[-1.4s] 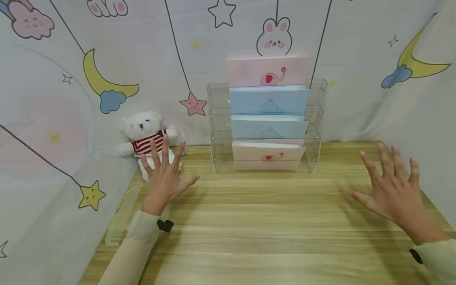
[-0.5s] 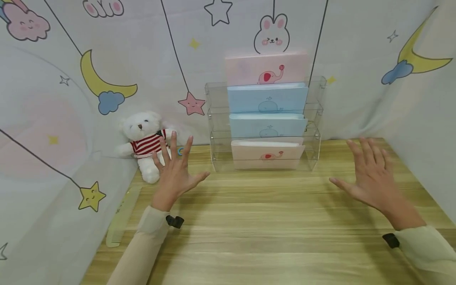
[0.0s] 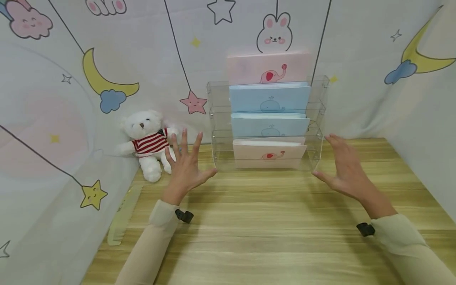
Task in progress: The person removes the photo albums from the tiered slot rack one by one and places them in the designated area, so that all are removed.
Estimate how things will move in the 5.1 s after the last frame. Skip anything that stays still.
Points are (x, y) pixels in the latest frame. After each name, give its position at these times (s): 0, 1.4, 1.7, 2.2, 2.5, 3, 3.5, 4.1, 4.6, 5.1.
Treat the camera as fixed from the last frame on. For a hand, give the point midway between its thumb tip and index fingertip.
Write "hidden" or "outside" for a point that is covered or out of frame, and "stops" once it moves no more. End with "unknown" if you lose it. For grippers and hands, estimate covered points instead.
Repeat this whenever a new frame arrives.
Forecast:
pink elephant photo album: (269, 155) (269, 155) (268, 155) (268, 155) (269, 155) (275, 153) (276, 149) (276, 145) (272, 158) (270, 175)
left hand: (207, 153) (220, 150) (220, 150) (219, 150) (219, 151) (218, 151) (218, 151) (213, 151) (213, 151) (212, 148)
right hand: (313, 155) (287, 147) (285, 147) (284, 144) (286, 144) (292, 141) (295, 135) (297, 130) (296, 142) (289, 155)

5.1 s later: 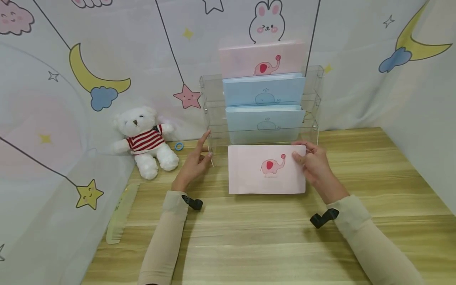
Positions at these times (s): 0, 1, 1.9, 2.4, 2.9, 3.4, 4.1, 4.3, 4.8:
pink elephant photo album: (266, 169) (259, 182) stops
right hand: (285, 148) (271, 160) (274, 159) (279, 150) (288, 131) (293, 118) (282, 113) stops

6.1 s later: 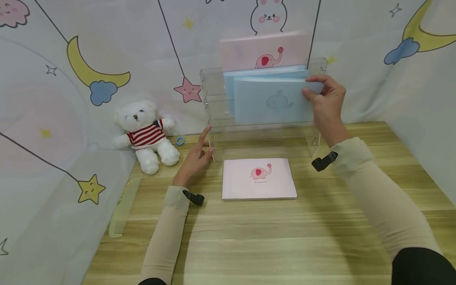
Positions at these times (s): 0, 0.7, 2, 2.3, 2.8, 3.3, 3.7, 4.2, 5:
blue whale photo album: (277, 101) (296, 98) (335, 141) (337, 149) (338, 163) (336, 167) (335, 170) (333, 171) (331, 173)
right hand: (298, 85) (322, 79) (357, 110) (356, 121) (355, 134) unknown

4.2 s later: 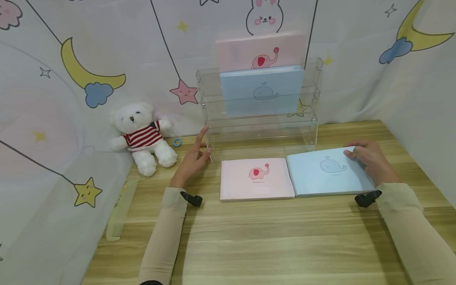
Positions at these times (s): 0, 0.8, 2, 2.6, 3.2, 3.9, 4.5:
right hand: (338, 151) (336, 136) (319, 95) (307, 86) (298, 79) (293, 74) (284, 74)

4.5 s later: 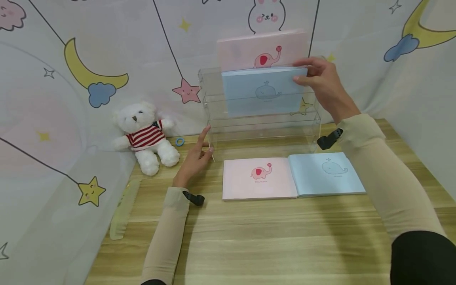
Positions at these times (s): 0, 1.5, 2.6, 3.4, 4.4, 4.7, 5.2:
blue whale photo album: (264, 92) (263, 88) (269, 69) (267, 89) (268, 130) (269, 145) (274, 169)
right hand: (287, 73) (284, 68) (294, 46) (298, 60) (297, 104) (298, 118) (300, 143)

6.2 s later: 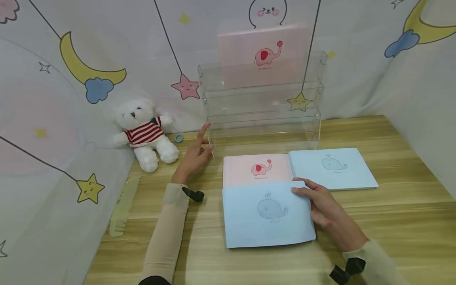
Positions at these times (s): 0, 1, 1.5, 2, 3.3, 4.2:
right hand: (286, 183) (284, 193) (294, 185) (300, 162) (304, 106) (302, 71)

